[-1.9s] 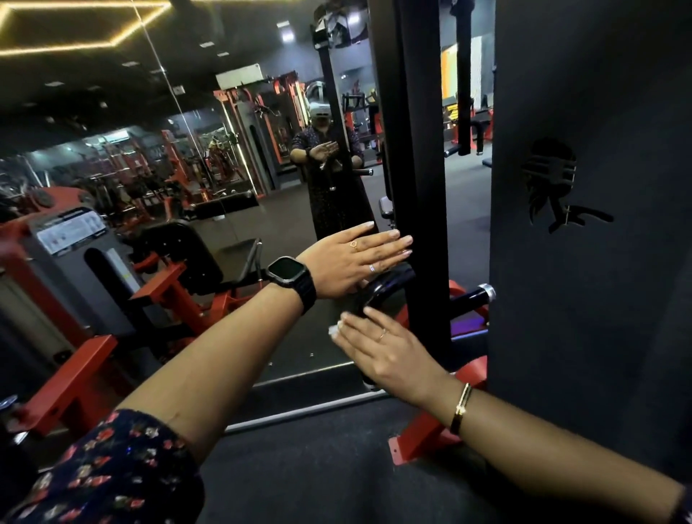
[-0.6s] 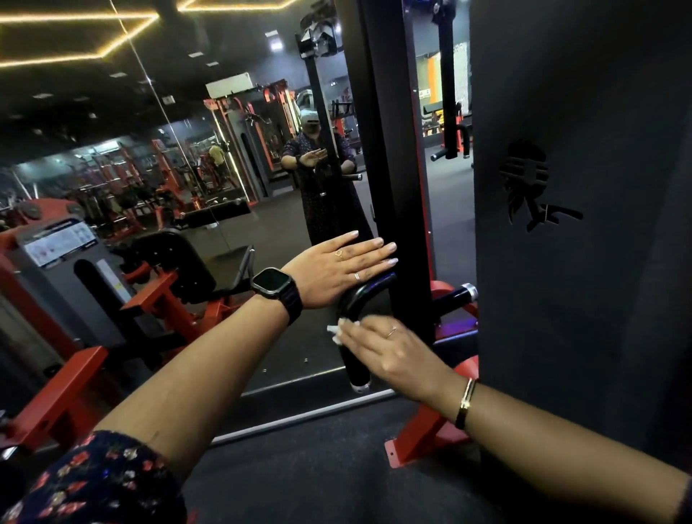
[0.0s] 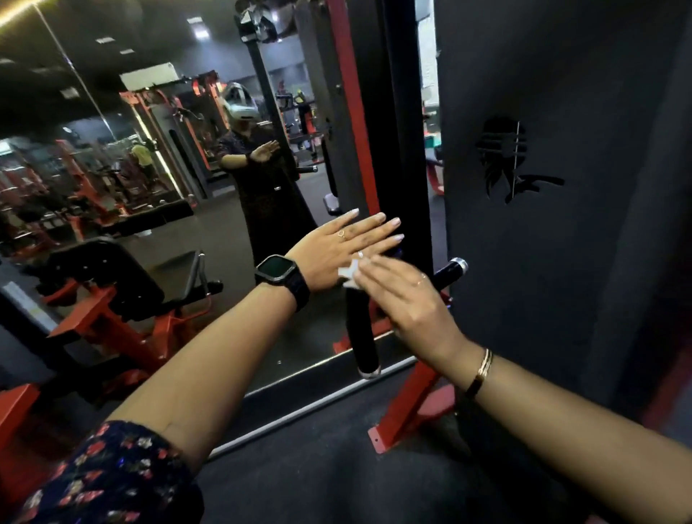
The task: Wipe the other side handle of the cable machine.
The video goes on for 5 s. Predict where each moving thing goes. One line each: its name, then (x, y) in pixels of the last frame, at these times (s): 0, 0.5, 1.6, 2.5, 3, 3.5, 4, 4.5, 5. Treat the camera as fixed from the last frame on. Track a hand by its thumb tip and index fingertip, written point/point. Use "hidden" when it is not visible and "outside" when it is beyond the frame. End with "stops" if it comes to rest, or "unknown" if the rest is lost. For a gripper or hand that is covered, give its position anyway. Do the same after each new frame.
small white wipe: (349, 274) (355, 273) (368, 261) (383, 253) (394, 245) (393, 245) (401, 248) (403, 260) (403, 257)
left hand: (367, 255)/(396, 232) (362, 240)/(405, 238) (413, 227)/(431, 199) (412, 219)/(389, 180) (418, 225)/(386, 172) (417, 237)/(389, 178) (410, 202)/(395, 138) (414, 205)/(376, 135) (427, 210)/(391, 139)
right hand: (376, 276)/(364, 261) (376, 290)/(361, 263) (354, 286)/(360, 280) (363, 276)/(385, 270) (368, 279)/(396, 252) (366, 260)/(399, 259) (374, 266)/(406, 265) (379, 280)/(405, 276) (391, 275)/(408, 259)

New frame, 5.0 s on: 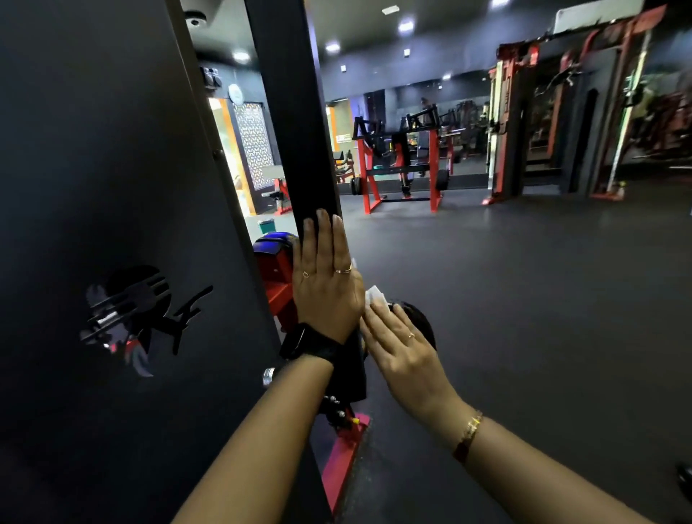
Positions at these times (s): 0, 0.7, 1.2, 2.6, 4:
small white wipe: (374, 297) (426, 302) (393, 293) (386, 308) (402, 382)
left hand: (346, 259)/(329, 213) (348, 266)/(332, 229) (353, 275)/(334, 235) (351, 275)/(334, 235) (387, 318)/(390, 285)
right hand: (378, 332)/(362, 312) (435, 338)/(425, 299) (416, 327)/(401, 295) (417, 324)/(392, 308) (427, 397)/(405, 377)

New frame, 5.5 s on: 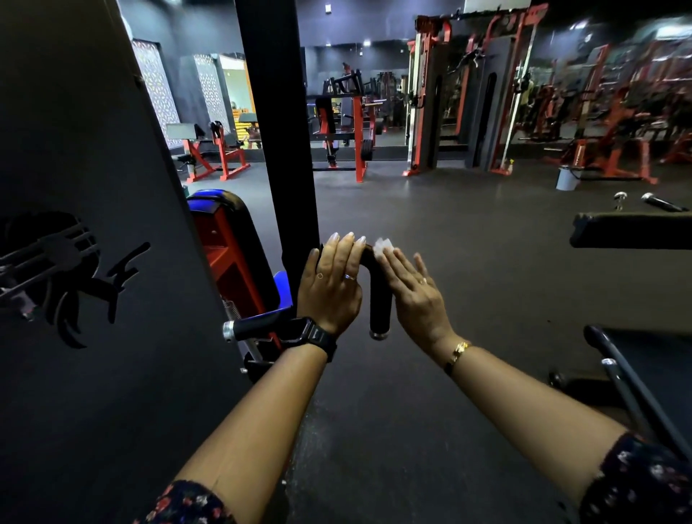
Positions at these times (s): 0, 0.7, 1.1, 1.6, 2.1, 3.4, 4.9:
small white wipe: (383, 247) (387, 282) (379, 343) (364, 319) (390, 349) (359, 304) (364, 276)
left hand: (342, 271)/(352, 234) (340, 275)/(351, 235) (338, 275)/(351, 234) (338, 278)/(352, 236) (340, 286)/(354, 239) (341, 280)/(358, 242) (322, 277)/(330, 233)
right hand: (404, 279)/(389, 251) (389, 308)/(371, 293) (390, 347)/(376, 331) (374, 326)/(363, 317) (392, 342)/(381, 336) (384, 317)/(365, 301) (388, 293)/(367, 276)

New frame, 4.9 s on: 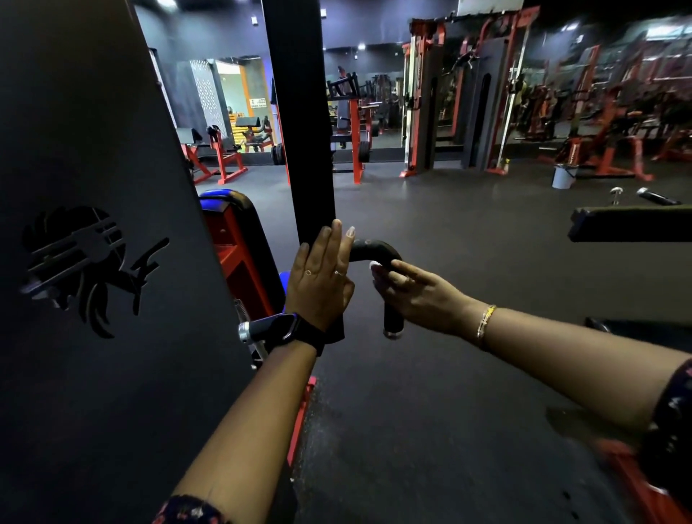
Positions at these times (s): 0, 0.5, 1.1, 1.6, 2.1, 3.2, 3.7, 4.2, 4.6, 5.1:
small white wipe: (375, 268) (381, 256) (387, 238) (375, 238) (375, 238) hidden (388, 230) (382, 237) (383, 247) hidden
left hand: (336, 269)/(343, 226) (338, 272)/(344, 223) (337, 274)/(327, 221) (338, 275)/(329, 224) (336, 274)/(327, 226) (339, 268)/(330, 223) (339, 271)/(328, 221) (347, 269)/(342, 219) (355, 267)/(352, 212) (369, 265)/(372, 214)
right hand: (399, 283)/(379, 268) (408, 261)/(390, 252) (402, 271)/(396, 241) (391, 261)/(384, 239) (389, 256)/(383, 238) (395, 266)/(389, 241) (401, 249)/(400, 222) (399, 248)/(388, 232) (400, 286)/(391, 245) (397, 270)/(383, 231)

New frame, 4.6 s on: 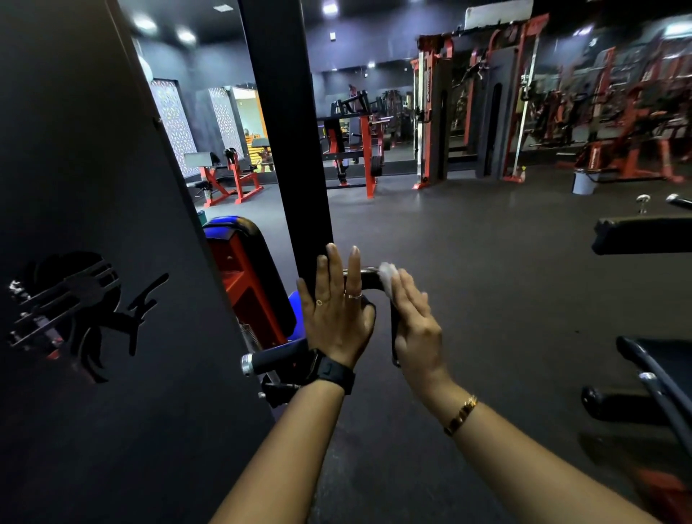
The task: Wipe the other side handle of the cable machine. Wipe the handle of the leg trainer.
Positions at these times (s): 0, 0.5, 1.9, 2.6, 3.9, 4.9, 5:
small white wipe: (386, 277) hidden (384, 356) (392, 264) (528, 340) outside outside
left hand: (357, 297)/(349, 244) (372, 295)/(371, 245) (356, 289)/(375, 257) (356, 295)/(374, 259) (506, 316)/(502, 287) outside outside
right hand: (405, 318)/(394, 275) (400, 301)/(385, 260) (410, 373)/(391, 358) (404, 288)/(399, 255) (523, 343)/(507, 328) outside outside

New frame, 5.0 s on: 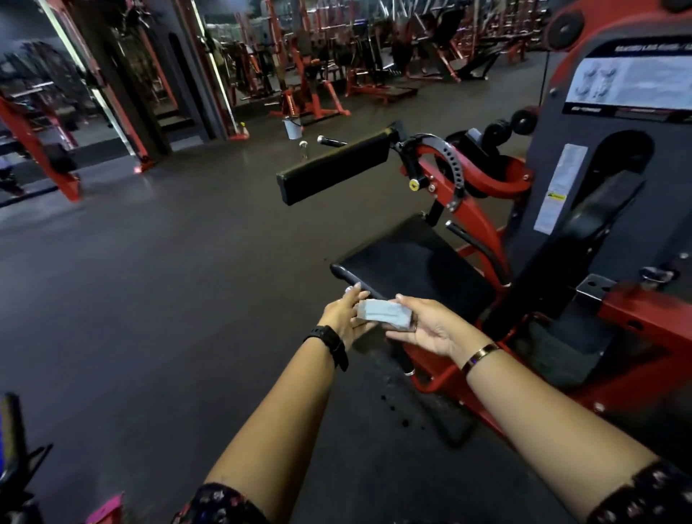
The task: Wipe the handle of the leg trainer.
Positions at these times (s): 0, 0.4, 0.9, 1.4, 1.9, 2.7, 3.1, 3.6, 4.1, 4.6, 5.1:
small white wipe: (385, 313) (396, 293) (369, 262) (356, 263) (369, 283) (344, 295) (345, 296) (346, 295) (355, 307) (369, 316) (366, 308)
left hand: (363, 284)/(372, 295) (357, 264)/(385, 278) (340, 239)/(361, 251) (333, 248)/(351, 257) (324, 273)/(338, 280) (332, 278)/(346, 293) (329, 280)/(344, 294) (331, 278)/(344, 292) (345, 306)/(351, 283) stops
right hand: (394, 299)/(386, 306) (413, 276)/(398, 288) (380, 251)/(372, 258) (358, 261)/(358, 258) (368, 284)/(364, 283) (348, 297)/(341, 296) (345, 295)/(342, 294) (348, 296)/(341, 293) (370, 306)/(356, 307) (389, 315)/(370, 318) (386, 312)/(368, 306)

